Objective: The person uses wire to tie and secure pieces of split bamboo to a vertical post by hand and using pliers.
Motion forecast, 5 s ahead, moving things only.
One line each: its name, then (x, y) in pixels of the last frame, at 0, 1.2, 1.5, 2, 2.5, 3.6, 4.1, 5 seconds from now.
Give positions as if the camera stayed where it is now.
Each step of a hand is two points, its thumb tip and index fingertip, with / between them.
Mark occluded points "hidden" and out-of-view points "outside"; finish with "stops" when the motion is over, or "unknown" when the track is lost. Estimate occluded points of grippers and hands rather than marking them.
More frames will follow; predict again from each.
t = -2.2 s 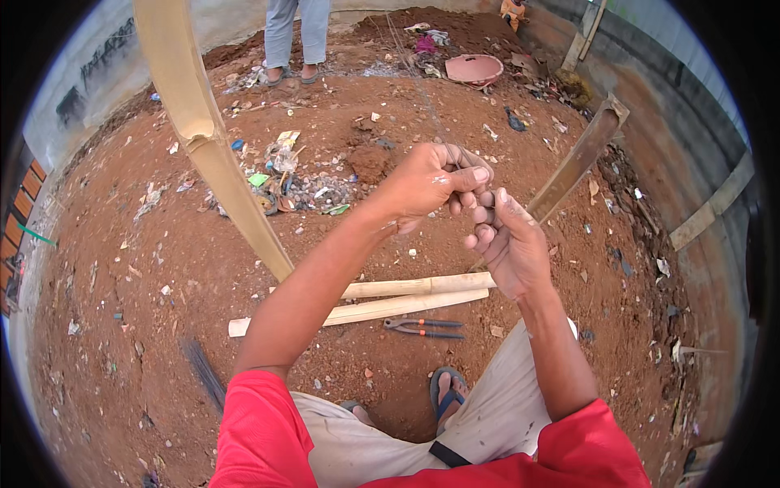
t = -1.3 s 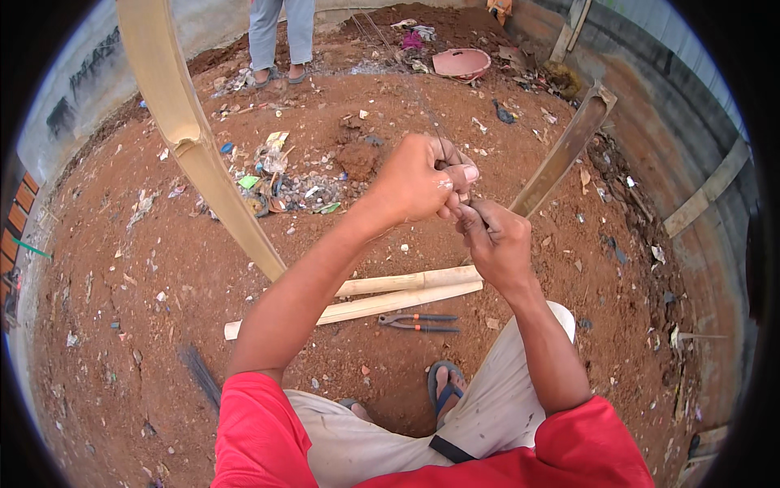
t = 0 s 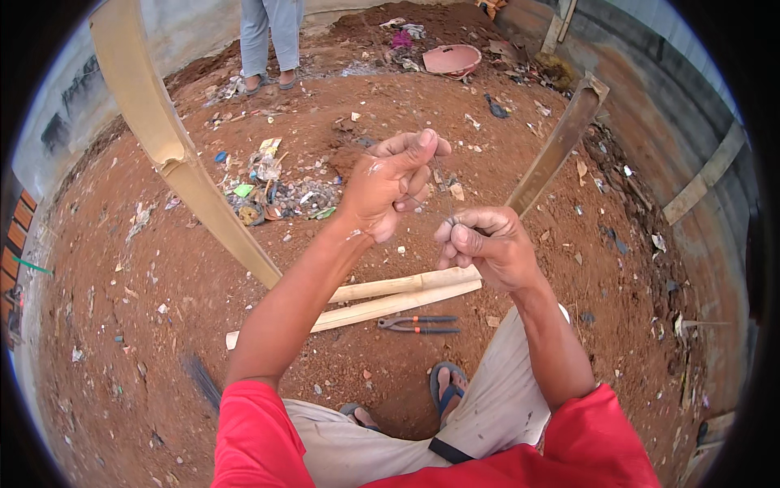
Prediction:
thin dark tie wire: (420, 204) (421, 154) (381, 229) (383, 250) (426, 246) (513, 211) (499, 229) (476, 194)
left hand: (432, 137)/(443, 159) (350, 97)/(365, 107) (334, 102)/(347, 111) (304, 115)/(316, 123) (323, 124)/(345, 143) (374, 110)/(401, 135) (382, 91)/(402, 125) (374, 104)/(391, 134)
right hand: (445, 234)/(434, 237) (490, 188)/(478, 193) (436, 295)/(428, 296) (450, 306)/(438, 310) (495, 325)/(487, 331) (606, 336)/(588, 332) (564, 373)/(557, 367) (550, 318)/(545, 323)

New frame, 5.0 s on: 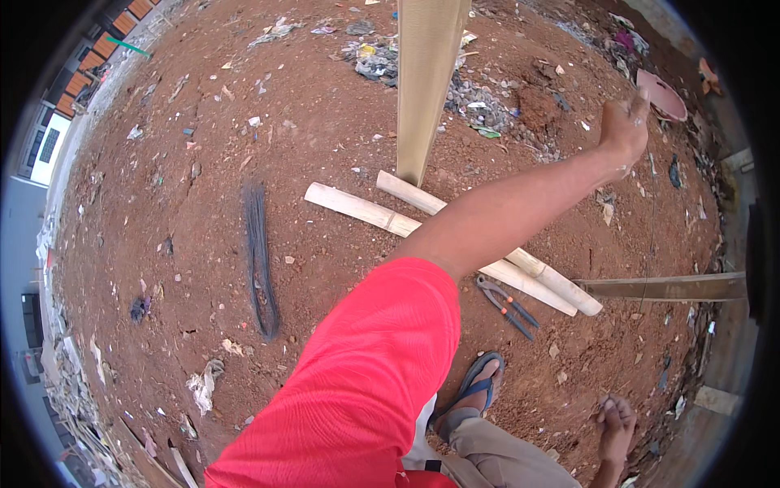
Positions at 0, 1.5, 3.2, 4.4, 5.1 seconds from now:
thin dark tie wire: (650, 244) (589, 273) (599, 276) (610, 317) (619, 308)
narrow split bamboo slat: (497, 245) (497, 214) (502, 207) (516, 233) (531, 235)
left hand: (640, 87)/(635, 127) (530, 250)/(535, 244) (538, 249)/(539, 237) (530, 254)/(538, 239) (530, 245)/(534, 231)
right hand: (614, 404)/(607, 403) (584, 281)/(590, 274) (591, 275)/(598, 270) (612, 311)/(608, 305) (620, 299)/(616, 294)

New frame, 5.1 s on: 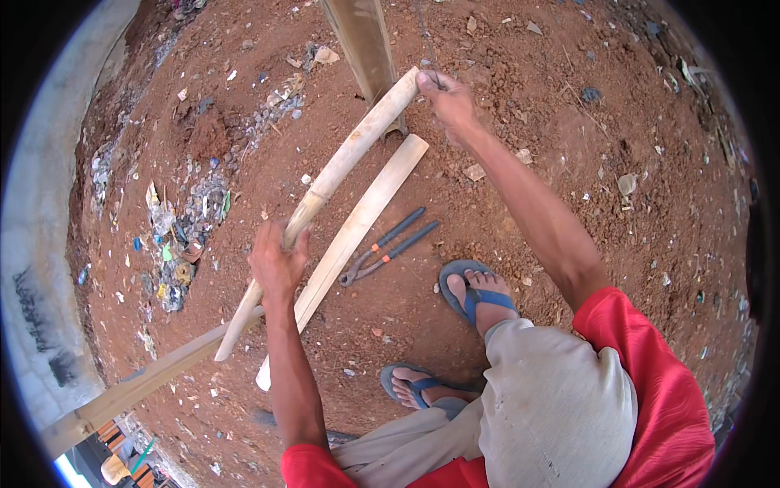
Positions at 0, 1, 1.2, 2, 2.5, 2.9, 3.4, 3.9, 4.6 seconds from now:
thin dark tie wire: (433, 76) (407, 148) (381, 162) (400, 112) (449, 119) (351, 108) (434, 104) (424, 122) (417, 118)
narrow split bamboo slat: (305, 210) (310, 206) (311, 205) (311, 204) (317, 201) (312, 195) (312, 193) (312, 205) (310, 207)
left hand: (305, 229)/(287, 225) (304, 230)/(286, 225) (302, 234)/(286, 228) (358, 162)/(347, 111) (367, 163)/(341, 114) (374, 167)/(326, 104) (368, 164)/(357, 100) (359, 168)/(358, 103) (354, 165)/(370, 100)
right hand: (416, 75)/(414, 75) (368, 152)/(384, 158) (349, 146)/(365, 160) (371, 137)/(380, 148) (451, 123)/(437, 114) (425, 109)/(404, 100) (452, 118)/(432, 104) (453, 144)/(440, 133) (448, 147)/(438, 136)

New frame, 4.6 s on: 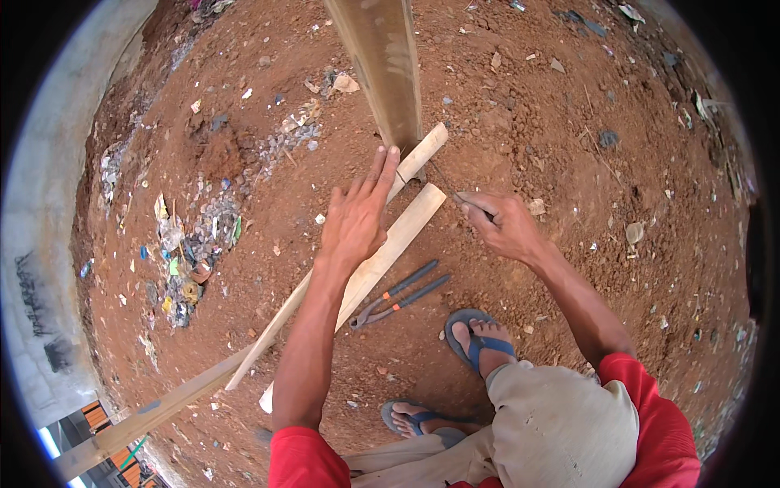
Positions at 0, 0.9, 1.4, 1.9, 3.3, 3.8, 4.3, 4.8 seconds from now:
thin dark tie wire: (439, 174) (431, 148) (438, 142) (437, 143) (416, 185) (417, 183) (423, 179) (405, 183)
narrow split bamboo slat: (327, 259) (336, 250) (332, 261) (329, 266) (333, 256) (328, 261) (343, 245) (329, 252)
left hand: (371, 215)/(392, 152) (369, 220)/(396, 156) (374, 212)/(404, 155) (379, 216)/(402, 154) (370, 219)/(401, 159) (372, 214)/(402, 156) (378, 212)/(412, 152) (373, 220)/(397, 154)
right hand: (468, 209)/(459, 195) (412, 111)/(394, 98) (402, 108)/(400, 103) (384, 154)/(385, 160) (404, 175)/(382, 175) (401, 173)/(383, 173) (392, 100)/(387, 110) (418, 178)/(407, 178)

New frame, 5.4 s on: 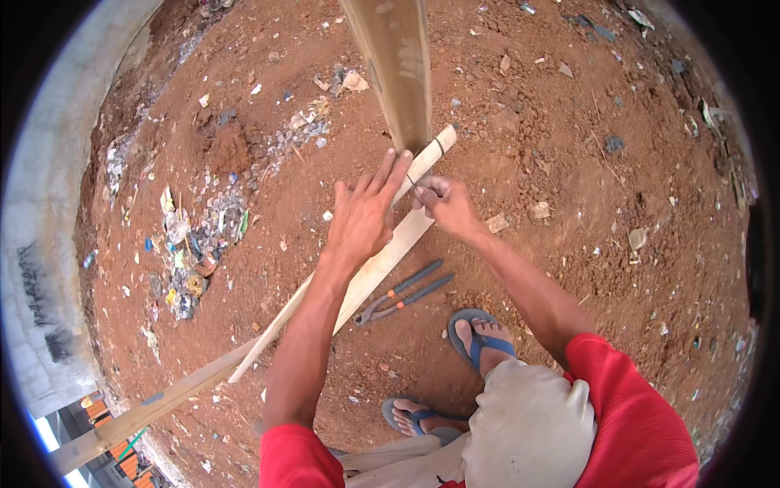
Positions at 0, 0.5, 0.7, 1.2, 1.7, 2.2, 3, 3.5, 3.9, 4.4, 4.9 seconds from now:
right hand: (418, 190)/(410, 189) (426, 187)/(449, 162) (428, 182)/(449, 153) (434, 178)/(446, 153) (434, 178)/(445, 149) (432, 181)/(436, 169) (423, 174)/(421, 177) (426, 174)/(432, 168) (427, 179)/(427, 172) (426, 189)/(427, 179) (424, 184)/(432, 177)

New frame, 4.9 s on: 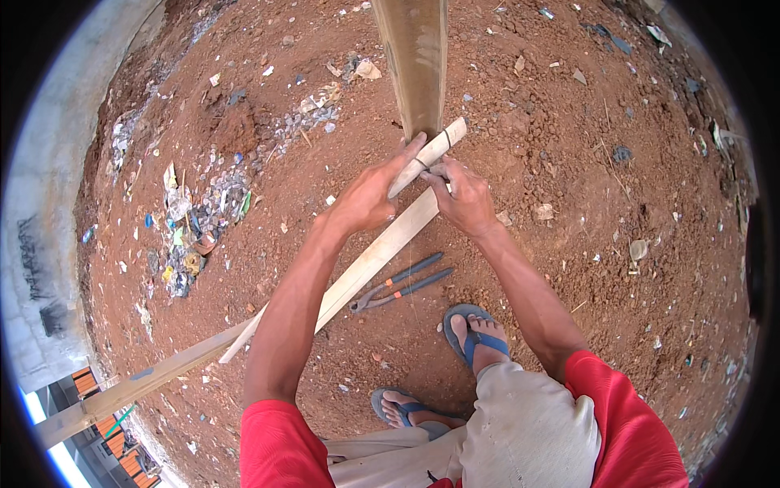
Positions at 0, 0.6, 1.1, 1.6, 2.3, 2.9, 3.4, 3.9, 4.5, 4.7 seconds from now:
pliers with orange and black handles: (395, 288) (395, 288) (395, 288) (391, 290) (486, 272) (484, 211) (479, 210) (477, 207) (473, 214) (484, 191)
left hand: (385, 203)/(423, 136) (385, 200)/(425, 135) (385, 203)/(426, 138) (385, 196)/(425, 136) (383, 201)/(430, 132) (382, 197)/(407, 120) (384, 195)/(410, 120) (387, 195)/(414, 123) (387, 202)/(406, 145) (385, 196)/(408, 141)
right hand: (429, 175)/(437, 169) (428, 173)/(436, 175) (432, 165)/(423, 173) (419, 281)/(427, 254) (510, 306)/(503, 297) (513, 253)/(496, 222) (524, 251)/(493, 219) (522, 241)/(498, 213) (507, 257)/(491, 207) (529, 201)/(520, 166)

